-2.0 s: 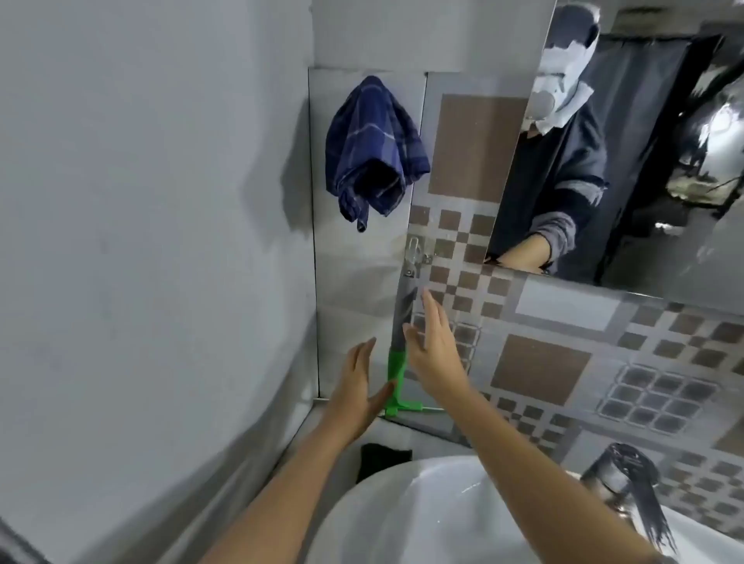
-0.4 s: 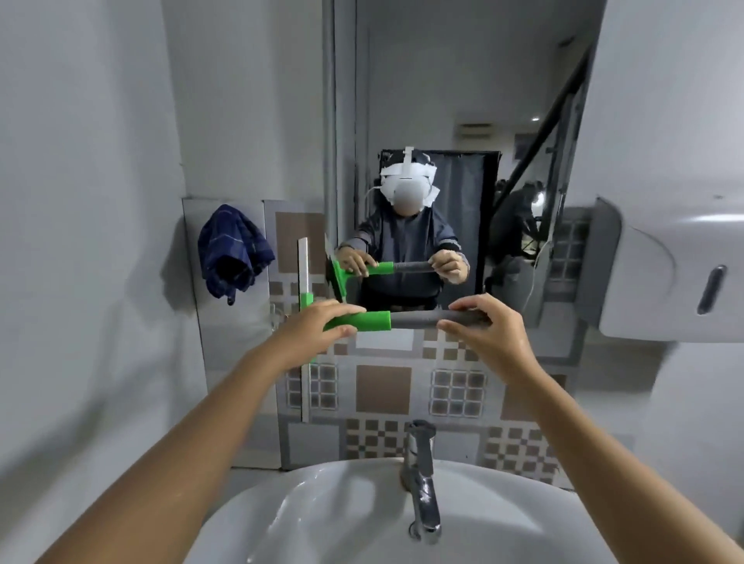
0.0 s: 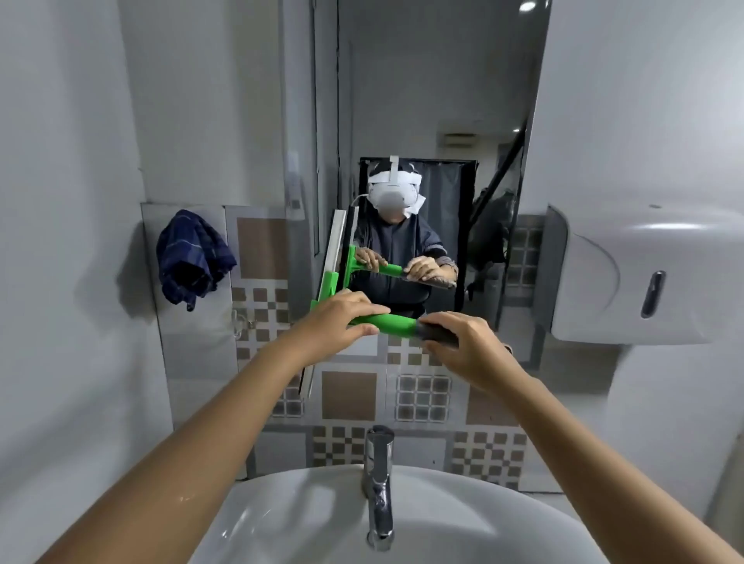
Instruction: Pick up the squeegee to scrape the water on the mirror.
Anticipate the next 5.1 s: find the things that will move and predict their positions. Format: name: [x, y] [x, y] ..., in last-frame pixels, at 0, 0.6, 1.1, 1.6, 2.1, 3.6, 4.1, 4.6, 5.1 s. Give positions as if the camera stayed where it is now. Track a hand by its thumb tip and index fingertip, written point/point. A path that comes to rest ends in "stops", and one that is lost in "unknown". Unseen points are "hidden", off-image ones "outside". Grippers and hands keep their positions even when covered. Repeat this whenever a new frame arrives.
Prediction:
green and grey squeegee: [381, 322] [373, 153] [366, 8] outside [335, 2] [472, 17] [497, 37] [483, 64] [465, 102]
left hand: [379, 323]/[391, 300] [352, 132]/[352, 118] [312, 116]/[294, 79] [313, 132]/[294, 106] [316, 153]/[292, 119] unknown
right hand: [422, 345]/[415, 320] [402, 155]/[400, 131] outside outside outside [502, 28]/[504, 11] [525, 56]/[519, 66] [489, 91]/[491, 95] [458, 124]/[461, 138]

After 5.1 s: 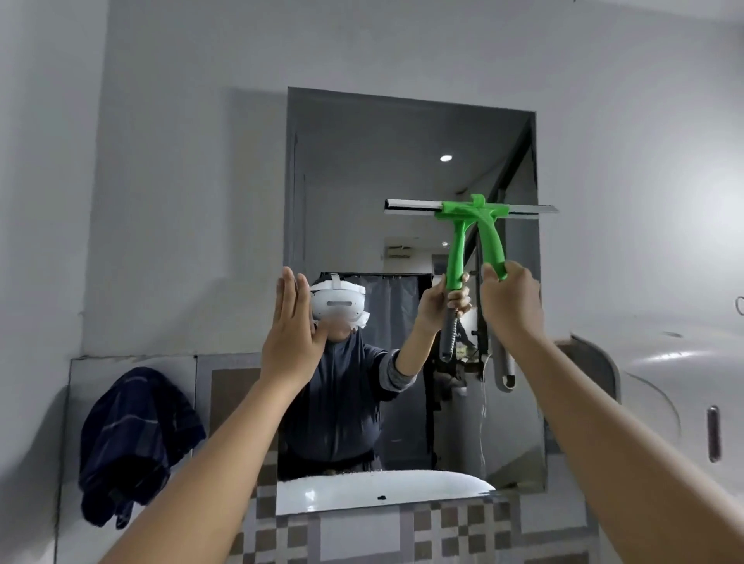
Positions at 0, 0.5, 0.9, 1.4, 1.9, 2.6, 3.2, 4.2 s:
green and grey squeegee: [491, 241] [434, 254] [386, 261] [374, 296] [385, 287] [457, 283] [496, 297] [507, 365]
left hand: [328, 312]/[299, 270] [326, 323]/[301, 277] [328, 345]/[301, 300] [340, 399]/[311, 356] [331, 395]/[301, 352] [338, 392]/[301, 352] [336, 399]/[304, 353] [330, 398]/[303, 356]
right hand: [488, 261]/[487, 273] [421, 268]/[416, 289] [374, 280]/[380, 297] [379, 326]/[391, 331] [402, 308]/[414, 307] [484, 297]/[492, 288] [527, 315]/[532, 311] [504, 392]/[507, 403]

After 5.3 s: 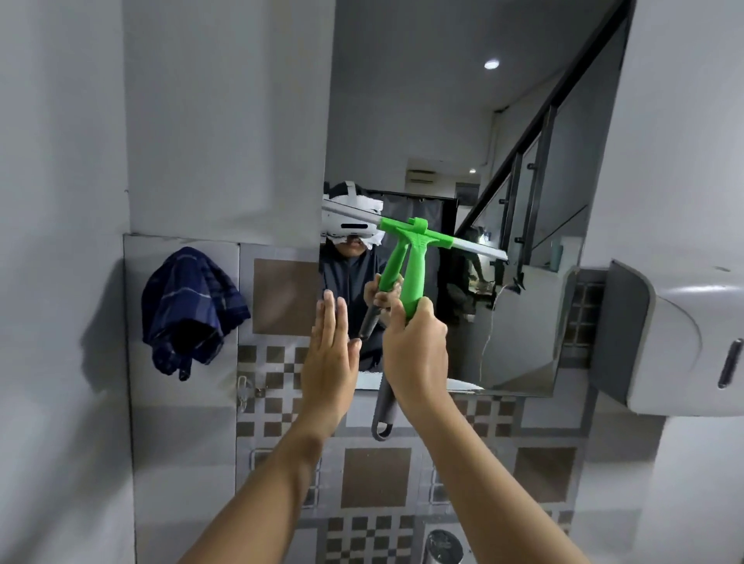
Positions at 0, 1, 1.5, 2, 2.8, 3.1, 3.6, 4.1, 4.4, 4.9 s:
green and grey squeegee: [414, 273] [459, 275] [491, 285] [557, 320] [559, 369] [542, 376] [486, 383] [413, 395] [377, 407] [382, 418]
left hand: [356, 338]/[339, 299] [375, 355]/[343, 325] [366, 359]/[331, 329] [358, 357]/[330, 321] [360, 250]/[340, 207] [361, 253]/[343, 207] [360, 253]/[347, 199] [358, 251]/[346, 199] [354, 255]/[346, 208] [354, 284]/[346, 241]
right hand: [398, 294]/[403, 310] [493, 303]/[493, 280] [527, 323]/[539, 300] [584, 347]/[593, 335] [563, 398]/[575, 393] [541, 410]/[550, 416] [467, 389]/[455, 405] [389, 405]/[383, 417] [350, 429]/[348, 444] [366, 447]/[373, 461]

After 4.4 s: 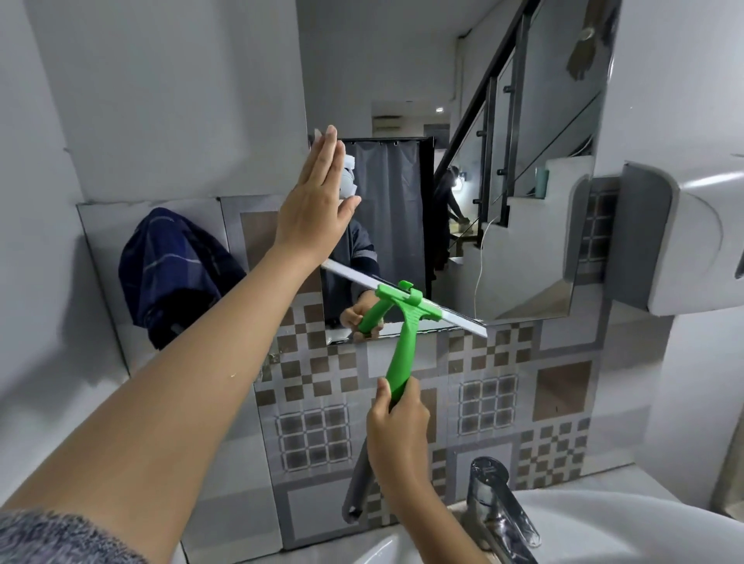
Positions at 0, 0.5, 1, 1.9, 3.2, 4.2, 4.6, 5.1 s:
green and grey squeegee: [403, 352] [412, 362] [447, 357] [579, 399] [371, 387] [243, 528] [255, 533] [263, 508]
left hand: [353, 194]/[336, 138] [357, 227]/[342, 178] [359, 246]/[336, 201] [407, 308]/[389, 272] [374, 416]/[358, 368] [264, 547]/[242, 504] [272, 549]/[250, 508] [263, 522]/[251, 485]
right hand: [380, 378]/[380, 394] [401, 393]/[409, 405] [450, 389]/[463, 387] [580, 427]/[599, 445] [400, 330]/[420, 260] [242, 494]/[264, 423] [252, 498]/[273, 431] [264, 482]/[279, 427]

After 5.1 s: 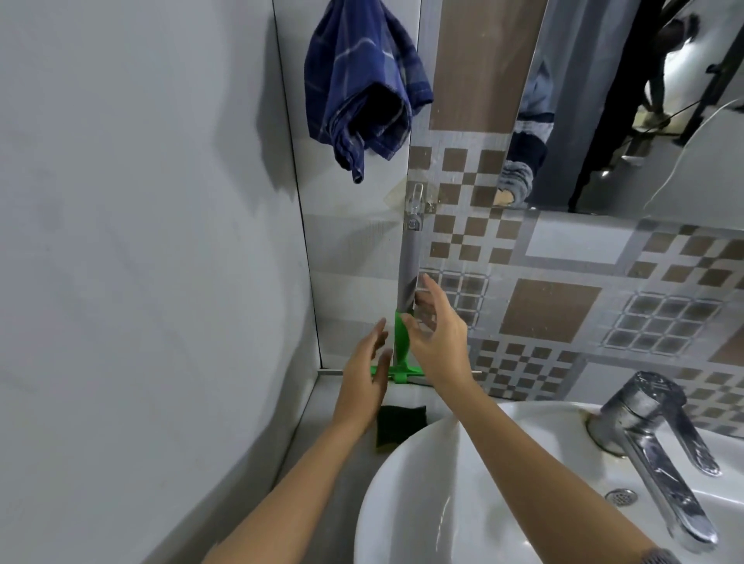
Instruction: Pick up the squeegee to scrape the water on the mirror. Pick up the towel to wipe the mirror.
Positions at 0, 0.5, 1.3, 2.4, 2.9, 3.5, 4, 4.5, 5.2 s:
blue plaid towel: [365, 84] [365, 84] outside [628, 188] outside outside outside outside hidden
left hand: [396, 349]/[389, 318] [343, 1]/outside [416, 7]/outside [607, 120]/[685, 39] [707, 246]/[694, 188] outside unknown
right hand: [402, 319]/[422, 276] [429, 65]/[430, 38] outside [733, 142]/[688, 109] outside outside unknown

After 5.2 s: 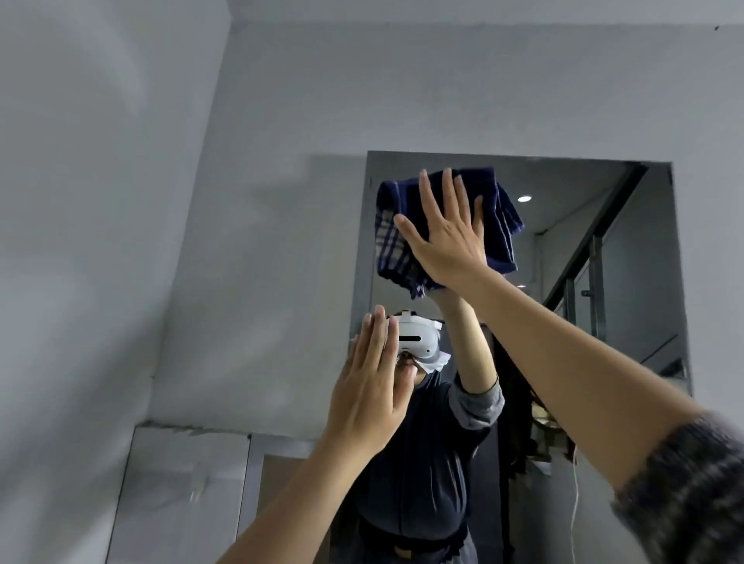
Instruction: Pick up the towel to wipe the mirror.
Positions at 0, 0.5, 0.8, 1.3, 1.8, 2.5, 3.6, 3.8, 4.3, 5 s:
blue plaid towel: [445, 229] [540, 204] [636, 242] [420, 263] [625, 294] [425, 337] [555, 451] [436, 428] [588, 461] [385, 547]
left hand: [410, 368]/[391, 319] [410, 367]/[388, 317] [410, 370]/[387, 319] [406, 443]/[374, 382] [409, 452]/[373, 389] [402, 495]/[369, 435] [395, 295]/[379, 251] [398, 293]/[380, 247] [401, 320]/[383, 274] [390, 399]/[379, 345]
right hand: [396, 215]/[422, 169] [501, 190]/[528, 148] [605, 210]/[654, 188] [377, 263]/[391, 218] [570, 287]/[588, 239] [380, 354]/[384, 304] [506, 414]/[554, 387] [390, 414]/[417, 368] [530, 480]/[528, 420] outside/[334, 517]

